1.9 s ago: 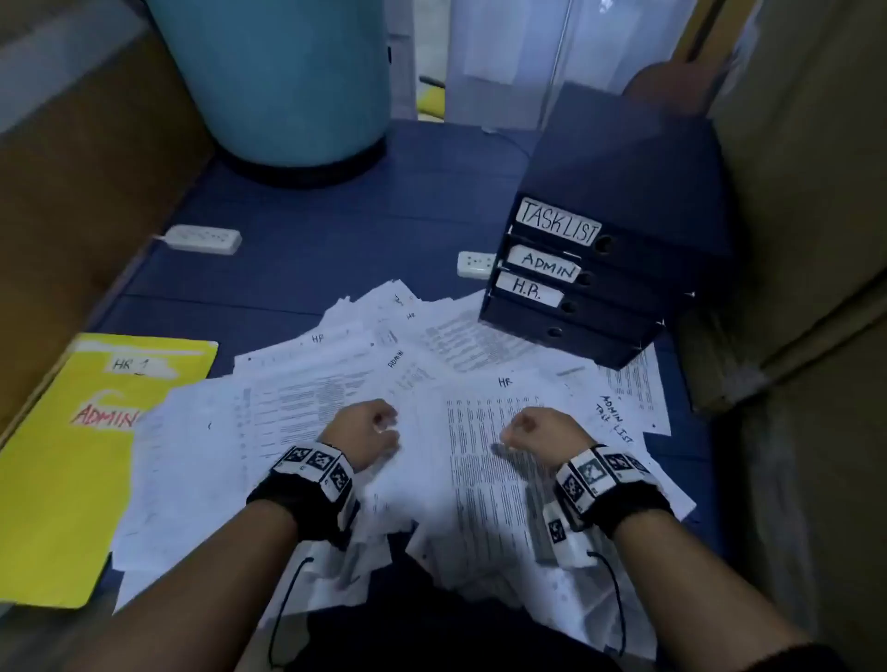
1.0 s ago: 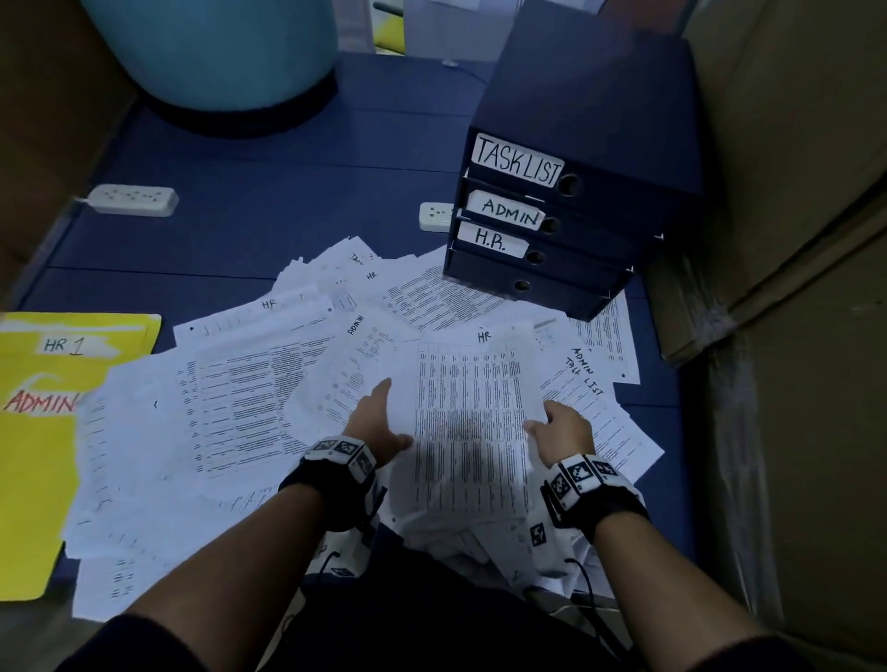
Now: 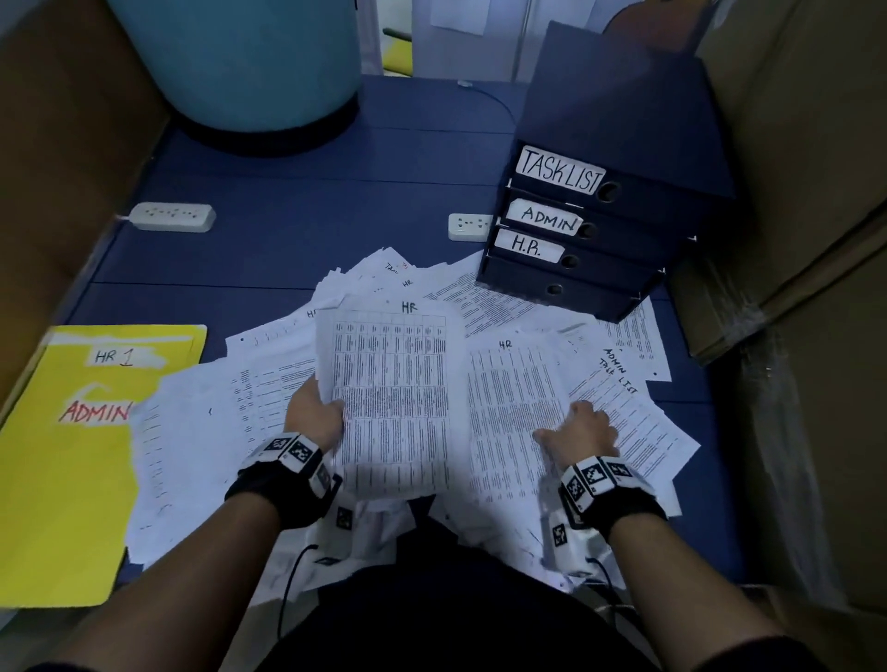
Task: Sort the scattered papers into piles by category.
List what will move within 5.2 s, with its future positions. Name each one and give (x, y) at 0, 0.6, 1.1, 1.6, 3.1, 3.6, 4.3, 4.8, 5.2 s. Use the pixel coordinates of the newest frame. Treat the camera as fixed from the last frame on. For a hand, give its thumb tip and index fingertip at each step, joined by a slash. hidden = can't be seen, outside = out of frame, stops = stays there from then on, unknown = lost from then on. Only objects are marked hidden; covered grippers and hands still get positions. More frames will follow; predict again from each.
printed sheet headed HR: (394, 399) (391, 400) (428, 383) (376, 345) (187, 294) stops
second printed sheet headed HR: (513, 418) (519, 415) (514, 364) hidden hidden hidden hidden hidden hidden
loose bundle of printed papers: (229, 423) (229, 423) (229, 423) (229, 423) (229, 423) (328, 424) (213, 280) (336, 241) (398, 248)
left hand: (338, 399)/(330, 384) (333, 394)/(330, 379) (368, 383)/(362, 362) (314, 397)/(305, 379) (269, 382)/(248, 344) (232, 407)/(175, 374) (86, 291)/(66, 254) (198, 275)/(188, 240) (274, 272)/(262, 249)
right hand: (537, 433)/(574, 414) (584, 424)/(572, 429) (515, 378)/(502, 369) (436, 375)/(428, 357) (366, 383)/(376, 381) (356, 423)/(378, 388) (358, 391)/(381, 392) (411, 312)/(450, 306) (514, 338)/(498, 343)

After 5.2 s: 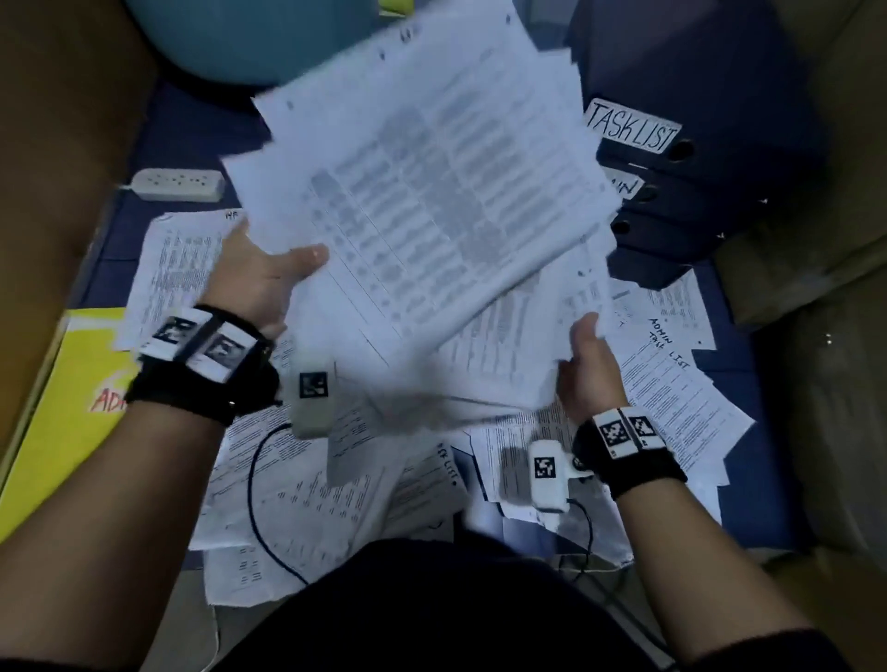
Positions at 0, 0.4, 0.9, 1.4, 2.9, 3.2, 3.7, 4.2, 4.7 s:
loose bundle of printed papers: (430, 215) (461, 372) (392, 362) (409, 368) hidden hidden hidden hidden hidden
printed sheet headed TASK LIST in black: hidden (243, 402) (266, 408) (262, 334) (468, 324) (488, 321) (588, 265) (448, 359) (432, 356)
left hand: (327, 250)/(307, 223) (353, 384)/(303, 336) (232, 455)/(147, 431) (203, 352)/(200, 318) (412, 361)/(398, 333) (413, 358)/(409, 338) (408, 349)/(395, 324) (392, 323)/(409, 310) (375, 331)/(374, 320)
right hand: (578, 313)/(556, 318) (582, 385)/(608, 379) (463, 349)/(484, 334) (428, 421)/(447, 392) (586, 378)/(601, 371) (543, 366)/(574, 353) (682, 300)/(675, 295) (589, 301)/(597, 296) (588, 358)/(604, 340)

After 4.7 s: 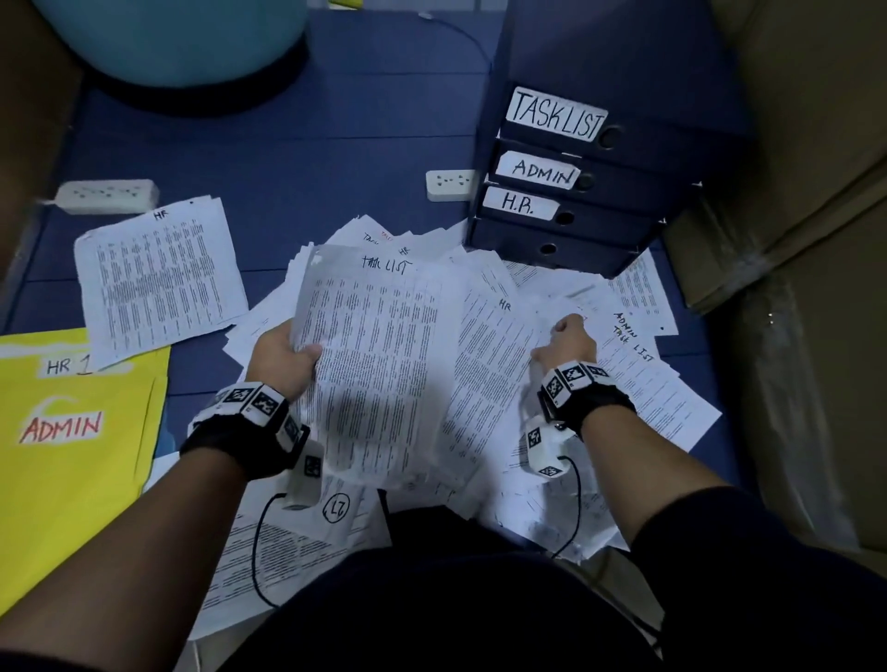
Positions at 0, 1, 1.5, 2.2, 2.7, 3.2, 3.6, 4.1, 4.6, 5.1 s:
printed sheet headed TASK LIST in black: (374, 363) (429, 376) (372, 354) (115, 452) (104, 465) (61, 461) stops
hole-punched sheet headed HR: (485, 360) (540, 316) (357, 244) (107, 262) (128, 277) (139, 274) stops
HR sheet with circled 27: (333, 502) (333, 502) (333, 502) (333, 502) (333, 502) (333, 502) (301, 462) (170, 418) (212, 192) (400, 268)
printed sheet with faint red TASKLIST heading: (263, 561) (263, 561) (263, 561) (263, 561) (263, 561) (263, 561) (263, 561) (243, 484) (216, 379) (394, 423)
left hand: (314, 342)/(315, 330) (371, 343)/(374, 339) (308, 326)/(302, 320) outside (81, 444)/(57, 404) (215, 452)/(204, 399) (215, 475)/(208, 453) (3, 387)/(25, 376) (57, 318)/(31, 298) (298, 371)/(313, 339)
right hand: (542, 353)/(557, 333) (580, 288)/(578, 295) (432, 339)/(426, 333) (201, 262)/(210, 263) (215, 317)/(211, 300) (247, 386)/(253, 359) (304, 415)/(297, 386) (285, 388)/(303, 369) (275, 286)/(283, 275) (454, 318)/(447, 319)

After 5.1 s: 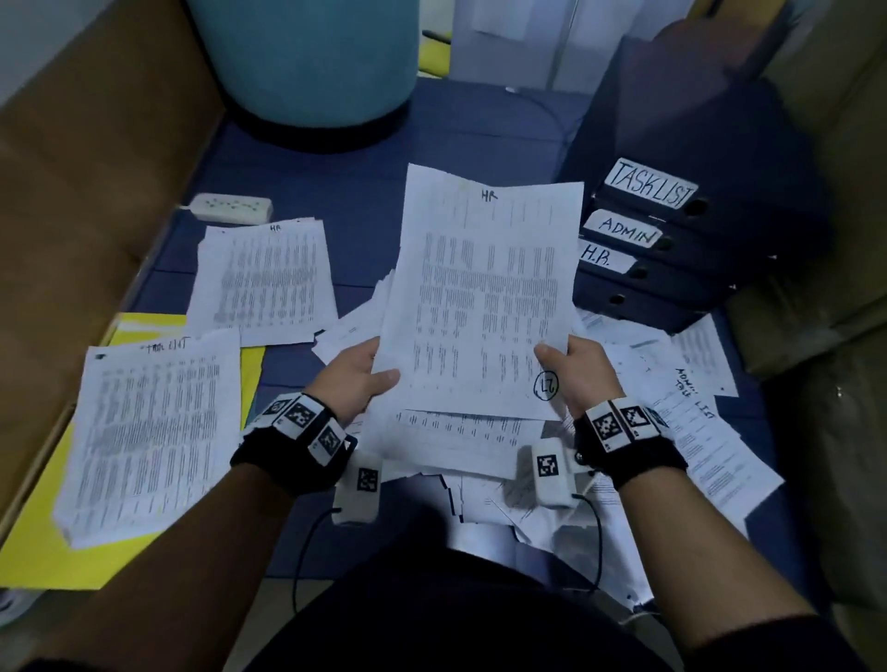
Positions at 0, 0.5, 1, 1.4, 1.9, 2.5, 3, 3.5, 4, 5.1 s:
HR sheet with circled 27: (485, 298) (642, 275) (490, 312) (365, 331) (273, 274) (259, 285) stops
printed sheet with faint red TASKLIST heading: (457, 441) (424, 308) (380, 318) (257, 358) (179, 432) (168, 423) stops
printed table sheet headed HR: (561, 401) (561, 401) (561, 401) (561, 401) hidden hidden hidden (530, 425) (541, 401) (501, 410)
left hand: (397, 374)/(413, 347) (354, 337)/(365, 321) (352, 349)/(369, 331) (218, 388)/(230, 383) (70, 450)/(65, 436) (169, 421)/(158, 390) (399, 359)/(406, 339) (496, 417)/(487, 380) (500, 381)/(497, 358) (460, 381)/(463, 366)
right hand: (538, 347)/(530, 347) (654, 347)/(644, 356) (542, 355)/(538, 368) (421, 350)/(426, 365) (324, 282)/(322, 286) (289, 301)/(309, 282) (487, 364)/(497, 363) (595, 431)/(634, 432) (624, 396)/(617, 379) (682, 404)/(672, 405)

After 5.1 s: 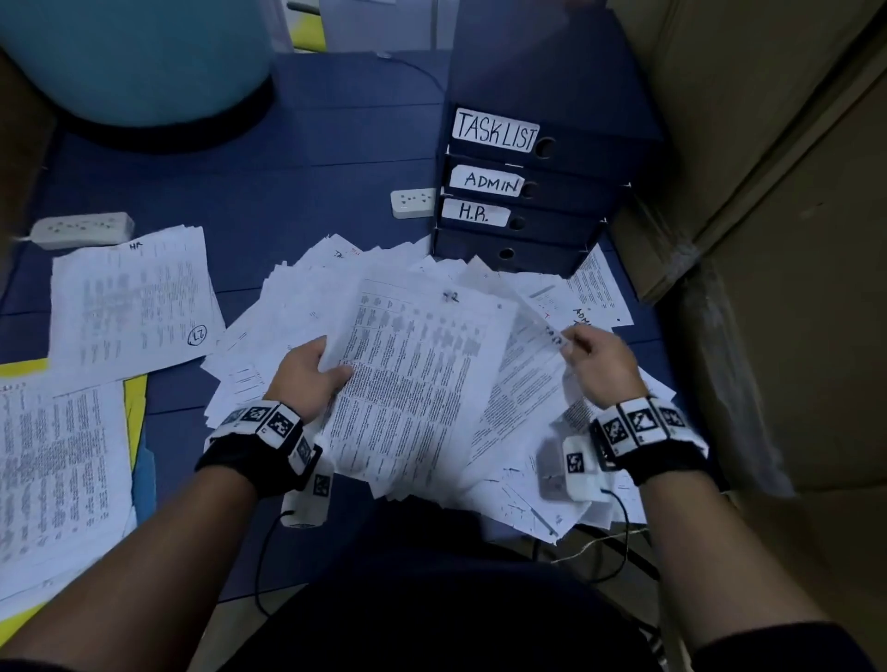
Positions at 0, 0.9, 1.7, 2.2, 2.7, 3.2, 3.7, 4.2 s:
printed table sheet headed HR: (409, 385) (298, 373) (142, 300) stops
printed sheet with bold TASKLIST heading: (524, 381) (400, 328) (327, 343) (155, 373) (62, 483) (70, 464) stops
printed sheet headed Tasks: hidden (487, 363) (487, 363) (487, 363) (487, 363) (487, 363) (454, 378) (447, 369)
left hand: (349, 366)/(352, 351) (234, 379)/(227, 371) (79, 320)/(65, 293) (69, 409)/(19, 372) outside (246, 381)/(250, 352) (391, 402)/(384, 373) (398, 349)/(377, 273)
right hand: (566, 343)/(557, 346) (377, 350)/(377, 344) (344, 351)/(334, 361) (171, 375)/(153, 374) (113, 468)/(134, 474) (355, 369)/(369, 382) (541, 393)/(551, 386) (552, 333)/(547, 340)

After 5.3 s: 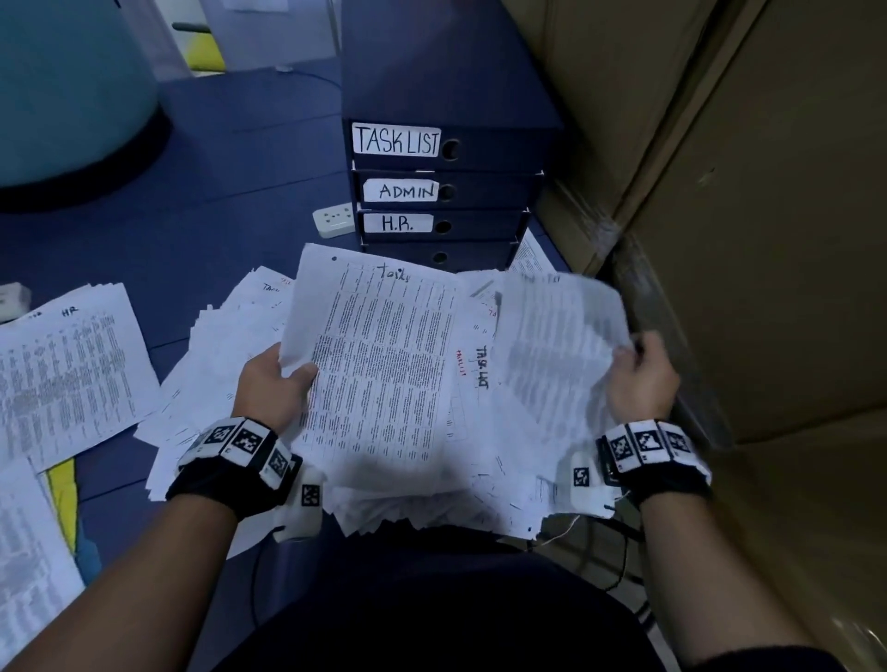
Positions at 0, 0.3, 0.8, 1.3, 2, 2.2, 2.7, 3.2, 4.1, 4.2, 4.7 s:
printed sheet headed Tasks: (377, 367) (378, 364) (378, 363) (305, 371) (327, 399) (353, 388) (310, 371) (306, 375) (304, 349) (310, 352) (352, 368)
sheet headed ADMIN TASK LIST: (557, 360) (561, 329) (498, 285) hidden hidden hidden hidden hidden hidden hidden hidden
printed sheet with red TASKLIST heading: (464, 381) (464, 381) (464, 381) (464, 381) (419, 312) (405, 286) (300, 262) (297, 265) (252, 199) (267, 204) hidden
text sheet with large TASK LIST heading: (482, 395) (482, 395) (482, 395) (482, 395) (482, 395) (482, 395) (482, 395) (438, 388) hidden hidden hidden
left hand: (309, 362)/(309, 349) (307, 364)/(307, 350) (308, 357)/(310, 348) (236, 376)/(232, 368) (235, 378)/(245, 368) (265, 348)/(277, 325) (226, 340)/(216, 294) (216, 356)/(214, 331) (183, 338)/(122, 286) (197, 344)/(163, 299) (266, 403)/(261, 378)
right hand: (630, 347)/(625, 348) (627, 298)/(620, 292) (529, 284)/(518, 269) (462, 385)/(475, 385) (489, 328)/(497, 344) (470, 306)/(478, 326) (471, 374)/(495, 370) (500, 349)/(500, 361) (400, 326)/(409, 276) (382, 328)/(383, 302) (412, 374)/(415, 363)

